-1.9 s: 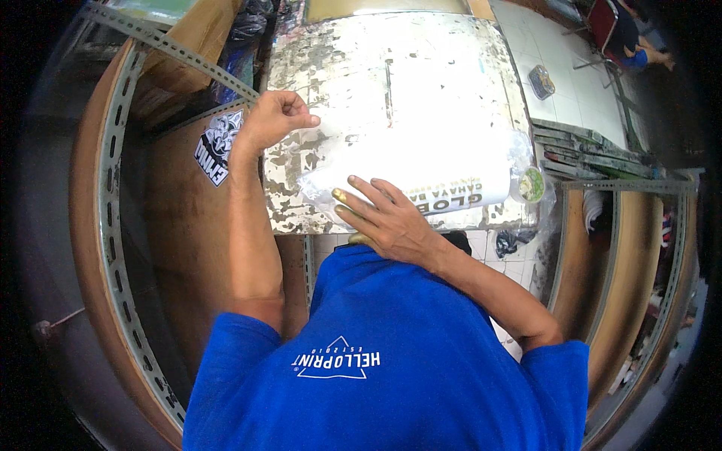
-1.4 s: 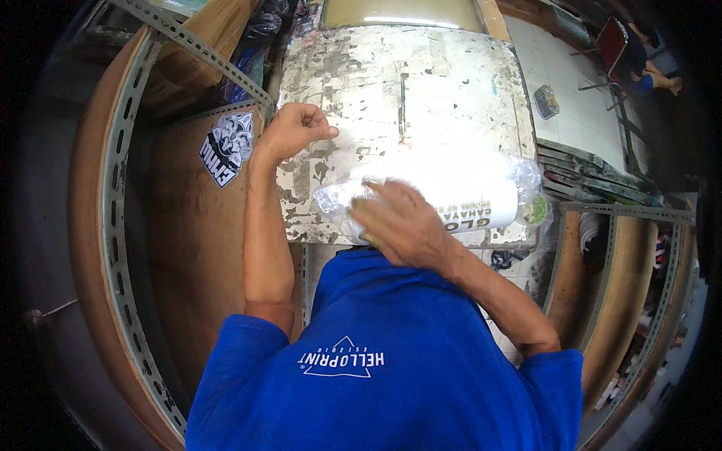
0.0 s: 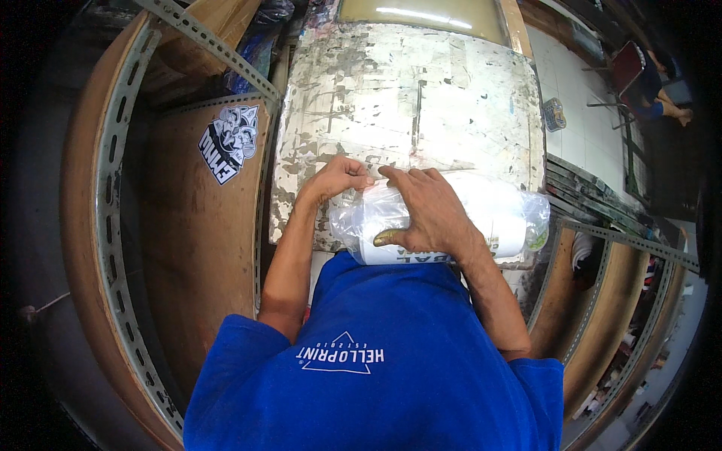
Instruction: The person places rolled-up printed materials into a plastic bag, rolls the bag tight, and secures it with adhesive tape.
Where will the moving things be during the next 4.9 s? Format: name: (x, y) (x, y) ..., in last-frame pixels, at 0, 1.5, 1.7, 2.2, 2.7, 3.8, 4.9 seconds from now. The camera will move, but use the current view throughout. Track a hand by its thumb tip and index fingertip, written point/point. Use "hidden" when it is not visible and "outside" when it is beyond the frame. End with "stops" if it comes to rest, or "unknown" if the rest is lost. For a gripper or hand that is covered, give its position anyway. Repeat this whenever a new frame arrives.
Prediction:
clear plastic bag of rolled white printed material: (446, 220) (440, 221) (440, 222) (436, 227) (433, 223) (437, 223) (433, 229)
left hand: (374, 184)/(366, 186) (351, 219)/(356, 208) (351, 215)/(353, 208) (338, 211)/(322, 212) (338, 209)/(322, 207) (362, 209)/(353, 205) (374, 220)/(360, 217)
right hand: (383, 241)/(389, 169) (399, 230)/(405, 174) (416, 217)/(417, 166) (363, 211)/(338, 190) (369, 204)/(342, 190) (366, 201)/(344, 186) (351, 213)/(357, 206)

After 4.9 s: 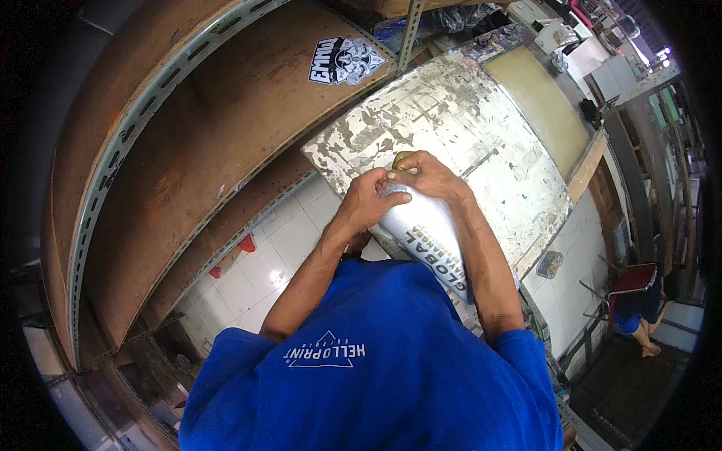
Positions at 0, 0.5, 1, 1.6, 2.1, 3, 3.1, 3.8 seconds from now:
clear plastic bag of rolled white printed material: (434, 237) (439, 234) (434, 236) (433, 238) (438, 238) (442, 242) (442, 241) (447, 246)
left hand: (405, 196)/(394, 187) (398, 189)/(388, 175) (396, 189)/(389, 191) (395, 188)/(394, 195) (390, 181)/(390, 176) (404, 195)/(395, 201) (405, 195)/(395, 202) (395, 188)/(394, 196)
right hand: (393, 178)/(397, 179) (403, 179)/(401, 174) (394, 181)/(400, 181) (394, 178)/(401, 185) (426, 185)/(428, 169) (504, 293)/(514, 291) (504, 293)/(513, 291) (513, 303)/(513, 297)

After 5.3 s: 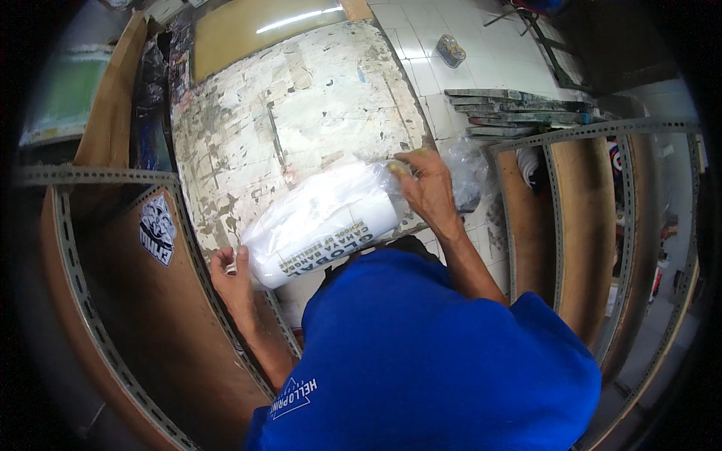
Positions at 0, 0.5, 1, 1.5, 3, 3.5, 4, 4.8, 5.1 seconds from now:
clear plastic bag of rolled white printed material: (323, 222) (330, 216) (337, 214) (338, 213) (322, 210) (317, 221) (319, 224) stops
left hand: (240, 249)/(233, 251) (366, 153)/(358, 155) (396, 170)/(392, 164) (391, 172)/(381, 173) (316, 164)/(310, 150) (254, 248)/(248, 249) (254, 257)/(245, 259) (245, 257)/(253, 257) (246, 261)/(247, 263)
right hand: (395, 170)/(402, 156) (398, 170)/(399, 159) (393, 195)/(403, 196) (398, 186)/(399, 176) (389, 183)/(391, 182) (392, 183)/(392, 183) (390, 188)/(391, 189) (401, 186)/(397, 184) (403, 184)/(402, 185)

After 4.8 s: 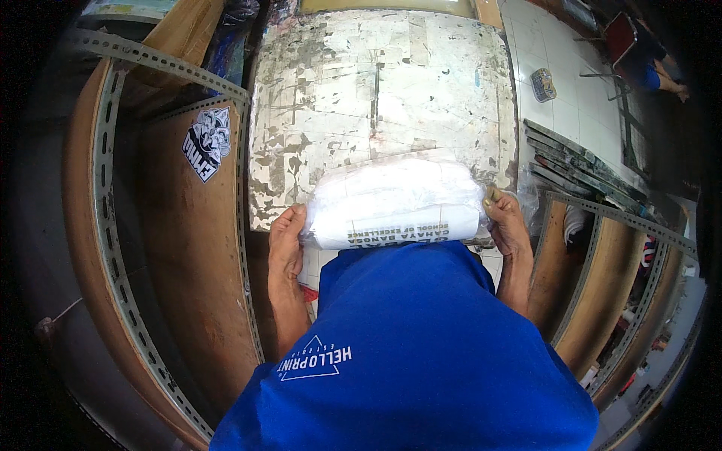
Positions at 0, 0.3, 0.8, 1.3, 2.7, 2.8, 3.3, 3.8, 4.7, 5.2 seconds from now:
roll of clear tape with green core: hidden hidden hidden hidden (535, 165) (533, 147) (423, 158) (385, 166) (502, 159) (568, 185)
left hand: (304, 207)/(311, 210) (304, 211)/(303, 213) (304, 208)/(304, 205) (301, 221)/(292, 201) (249, 179)/(237, 165) (272, 161)/(262, 142) (359, 153)/(378, 137) (320, 143)/(322, 141) (199, 211)/(198, 211) (182, 227)/(183, 230)
right hand: (481, 200)/(479, 197) (484, 199)/(483, 200) (480, 201)/(476, 203) (480, 200)/(476, 195) (533, 195)/(541, 182) (535, 182)/(544, 164) (448, 200)/(450, 168) (414, 208)/(418, 171) (519, 176)/(524, 147) (559, 194)/(571, 162)

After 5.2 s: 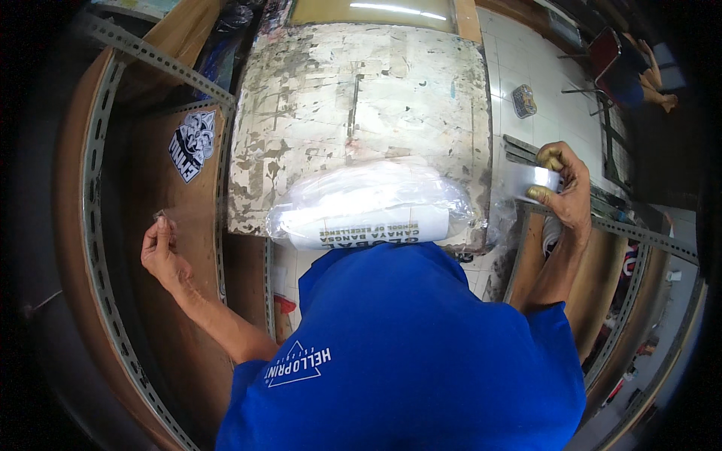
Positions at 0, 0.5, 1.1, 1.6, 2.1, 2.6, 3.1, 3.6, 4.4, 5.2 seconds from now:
roll of clear tape with green core: (537, 183) (536, 187) (542, 190) (535, 288) (553, 284) (463, 103) (458, 118) stops
strip of clear adhesive tape: hidden hidden hidden hidden hidden outside (314, 437) (390, 240) (375, 209) (374, 202)
left hand: (163, 220)/(163, 223) (145, 227)/(147, 230) (109, 277)/(110, 277) (82, 347)/(93, 346) (77, 362)/(85, 361) (77, 353)/(85, 355) (74, 331)/(80, 333) (108, 261)/(112, 254) (200, 221)/(201, 230) (203, 209)/(204, 218)
right hand: (527, 191)/(540, 160) (533, 197)/(541, 169) (542, 208)/(549, 184) (541, 330)/(570, 323) (562, 355)/(590, 338) (448, 113)/(449, 100) (523, 282)/(533, 245) (566, 204)/(565, 203) (516, 189)/(517, 195) (521, 180)/(523, 185)

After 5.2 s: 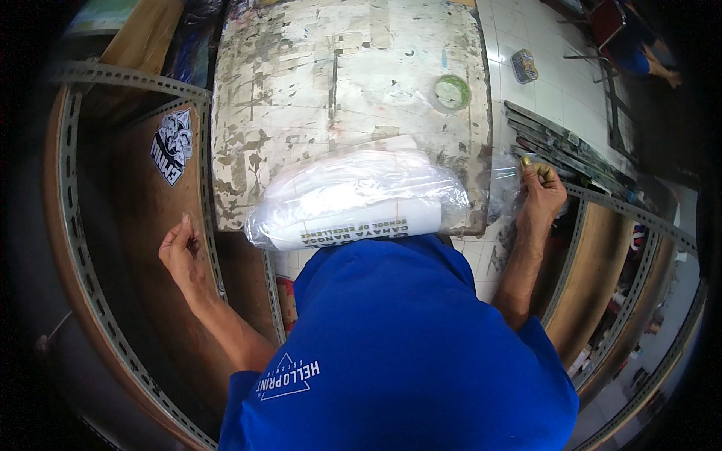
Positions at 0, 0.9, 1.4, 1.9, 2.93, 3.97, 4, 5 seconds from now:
clear plastic bag of rolled white printed material: (357, 198) (353, 200) (360, 199) (359, 198) (368, 196) (500, 160) (502, 161) (366, 140)
left hand: (185, 218)/(188, 226) (252, 210)/(252, 215) (296, 213)/(302, 213) (232, 220)/(255, 200) (285, 186)/(305, 188) (453, 124)/(450, 116) (451, 120)/(449, 114) (252, 134)/(259, 131)
right hand: (524, 161)/(526, 167) (464, 172)/(468, 178) (433, 179)/(435, 182) (466, 157)/(460, 152) (439, 202)/(442, 158) (549, 193)/(558, 178) (552, 192)/(562, 178) (480, 116)/(481, 113)

